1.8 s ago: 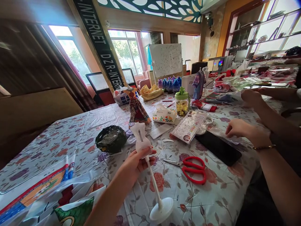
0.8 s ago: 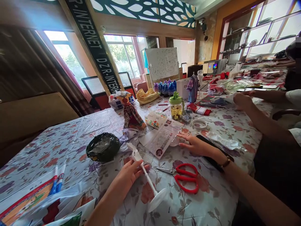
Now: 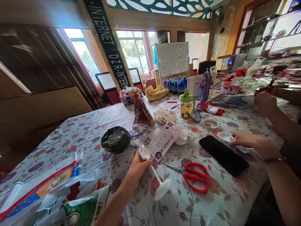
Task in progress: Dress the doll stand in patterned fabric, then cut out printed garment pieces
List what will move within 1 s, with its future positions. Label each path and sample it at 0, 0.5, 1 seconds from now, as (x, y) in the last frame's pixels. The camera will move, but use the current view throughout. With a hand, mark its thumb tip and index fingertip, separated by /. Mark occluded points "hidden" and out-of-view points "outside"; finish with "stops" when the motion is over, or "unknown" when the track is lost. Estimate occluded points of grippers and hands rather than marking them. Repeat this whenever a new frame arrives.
white doll stand with round base: (153, 169) (147, 175) (142, 165)
white plastic doll torso: (229, 139) (213, 135) (181, 167)
left hand: (154, 160)/(148, 151) (154, 158)/(143, 147) (180, 171)/(166, 144)
right hand: (228, 138)/(232, 139) (211, 134)/(216, 140) (182, 159)/(172, 153)

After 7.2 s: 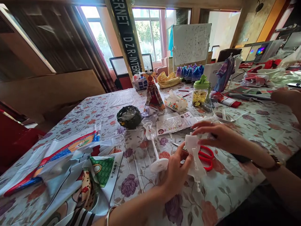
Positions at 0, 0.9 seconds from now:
right hand: (199, 140)/(194, 135) (195, 150)/(192, 152)

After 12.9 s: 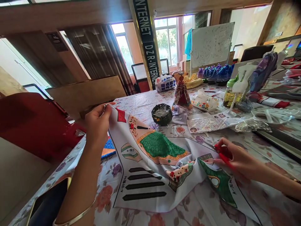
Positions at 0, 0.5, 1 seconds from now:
red-handled scissors: (221, 152) (261, 117) (238, 141)
white fabric with green garment prints: (162, 164) (198, 165) (191, 167)
left hand: (112, 106)/(115, 102) (119, 120)/(118, 119) unknown
right hand: (213, 163)/(218, 155) (245, 125)/(251, 122) (228, 148)/(229, 137)

